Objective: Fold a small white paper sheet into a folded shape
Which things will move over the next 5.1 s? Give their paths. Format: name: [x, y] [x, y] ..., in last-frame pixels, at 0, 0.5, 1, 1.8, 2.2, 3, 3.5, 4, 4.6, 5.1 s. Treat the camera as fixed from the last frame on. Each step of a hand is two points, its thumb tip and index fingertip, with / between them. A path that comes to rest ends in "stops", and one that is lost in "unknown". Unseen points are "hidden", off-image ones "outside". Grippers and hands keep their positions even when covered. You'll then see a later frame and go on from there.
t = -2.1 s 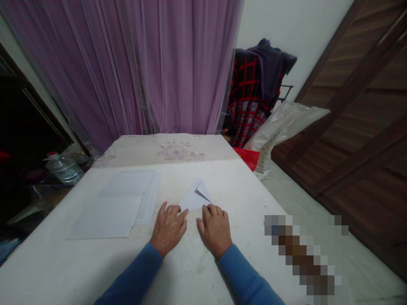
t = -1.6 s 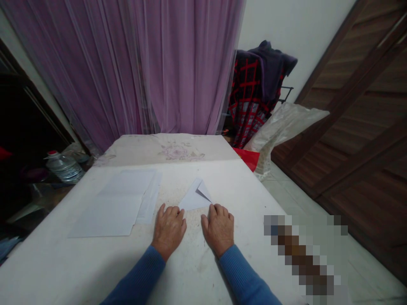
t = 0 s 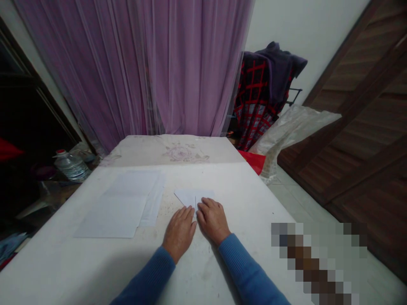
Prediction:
left hand: [194, 221]/[196, 210] [179, 201]/[182, 192] [186, 211]/[190, 207] [196, 224]/[198, 214] [191, 225]/[193, 218] [200, 217]/[201, 209] [191, 217]/[194, 212] [188, 222]/[189, 209] [199, 231]/[207, 222] [188, 198]/[196, 189]
right hand: [200, 212]/[197, 205] [202, 212]/[197, 206] [215, 205]/[210, 199] [204, 222]/[201, 211] [213, 216]/[213, 206] [208, 219]/[208, 206] [212, 215]/[218, 203] [213, 211]/[217, 201] [215, 211]/[215, 200] [208, 217]/[206, 207]

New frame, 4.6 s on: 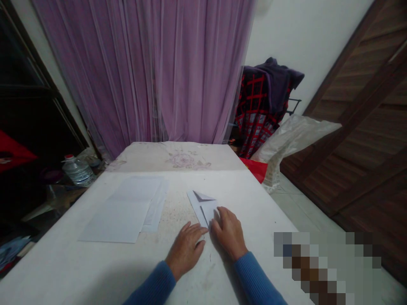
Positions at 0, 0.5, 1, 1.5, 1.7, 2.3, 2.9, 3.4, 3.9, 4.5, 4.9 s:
small folded white paper: [204, 207] [203, 208] [204, 214] [203, 217] [202, 217] [201, 213] [201, 212] [203, 215] [205, 216] [201, 216] [200, 214]
left hand: [200, 239]/[208, 230] [190, 204]/[198, 196] [195, 212]/[199, 211] [196, 223]/[200, 217] [195, 223]/[201, 217] [204, 228]/[205, 218] [203, 231]/[206, 219] [203, 231]/[205, 219] [202, 230]/[205, 219] [198, 232]/[202, 220] [202, 233]/[204, 221]
right hand: [216, 219]/[217, 208] [209, 224]/[207, 214] [216, 217]/[209, 211] [214, 220]/[208, 213] [214, 220]/[208, 213] [207, 215]/[202, 211] [205, 204]/[200, 200] [218, 217]/[212, 210] [226, 222]/[219, 216] [205, 221]/[201, 212] [202, 209]/[199, 205]

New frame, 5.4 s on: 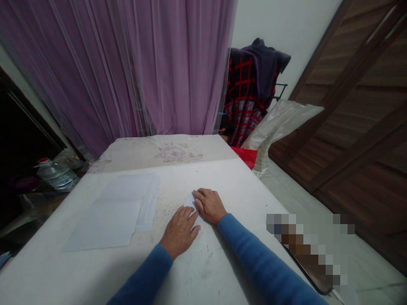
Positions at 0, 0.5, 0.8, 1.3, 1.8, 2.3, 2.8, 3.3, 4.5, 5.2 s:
left hand: [198, 225]/[200, 213] [197, 227]/[199, 214] [188, 217]/[192, 212] [193, 204]/[193, 193] [186, 214]/[188, 202] [178, 225]/[182, 212] [183, 216]/[186, 212] [193, 203]/[196, 196] [196, 204]/[198, 197] [192, 215]/[195, 204]
right hand: [196, 201]/[193, 195] [201, 210]/[194, 207] [201, 213]/[194, 209] [200, 216]/[194, 209] stops

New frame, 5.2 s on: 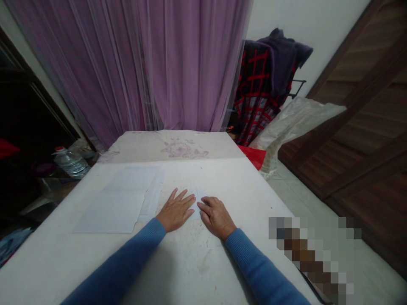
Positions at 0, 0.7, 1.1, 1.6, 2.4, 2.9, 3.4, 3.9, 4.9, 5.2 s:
left hand: [194, 210]/[197, 199] [197, 199]/[199, 190] [191, 211]/[195, 199] [182, 227]/[187, 211] [195, 202]/[200, 196] [194, 193]/[197, 187] [186, 218]/[188, 210] [187, 219]/[189, 211] [188, 212]/[189, 213] [187, 210]/[186, 211]
right hand: [202, 212]/[197, 205] [202, 212]/[197, 205] [203, 211]/[197, 205] [203, 212]/[197, 205] [204, 214]/[197, 207] [204, 214]/[197, 207] [214, 210]/[208, 203] [214, 213]/[210, 209] [212, 212]/[209, 205] [215, 204]/[214, 205]

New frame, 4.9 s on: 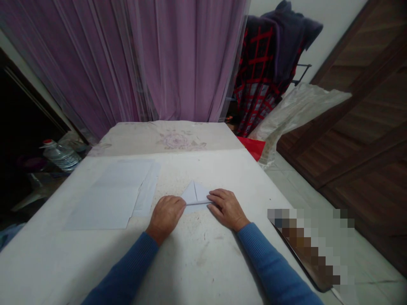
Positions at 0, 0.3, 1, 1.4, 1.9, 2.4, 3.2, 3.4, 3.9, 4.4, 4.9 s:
left hand: [184, 205]/[185, 206] [183, 203]/[182, 205] [181, 200]/[177, 204] [180, 200]/[176, 203] [179, 199]/[176, 199] [178, 199]/[175, 203] [180, 203]/[191, 200] [184, 204]/[196, 201] stops
right hand: [209, 205]/[206, 198] [213, 197]/[211, 198] [215, 192]/[217, 197] [214, 192]/[217, 197] [214, 191]/[217, 197] [214, 192]/[218, 198] [215, 192]/[217, 190] [213, 192]/[213, 192] [213, 197]/[210, 198] [200, 198]/[210, 197] [204, 198]/[211, 198]

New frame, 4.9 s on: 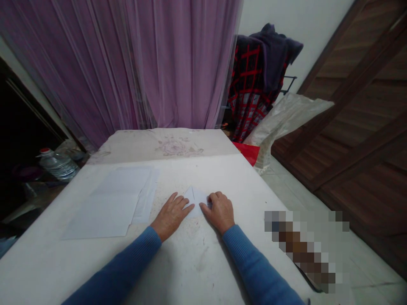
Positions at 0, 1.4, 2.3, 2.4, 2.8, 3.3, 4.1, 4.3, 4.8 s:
left hand: [184, 210]/[193, 207] [182, 211]/[194, 207] [196, 204]/[191, 204] [196, 204]/[191, 205] [191, 205]/[188, 205] [183, 206]/[182, 207] [173, 208]/[173, 210] [169, 208]/[170, 210] [198, 226]/[193, 208]

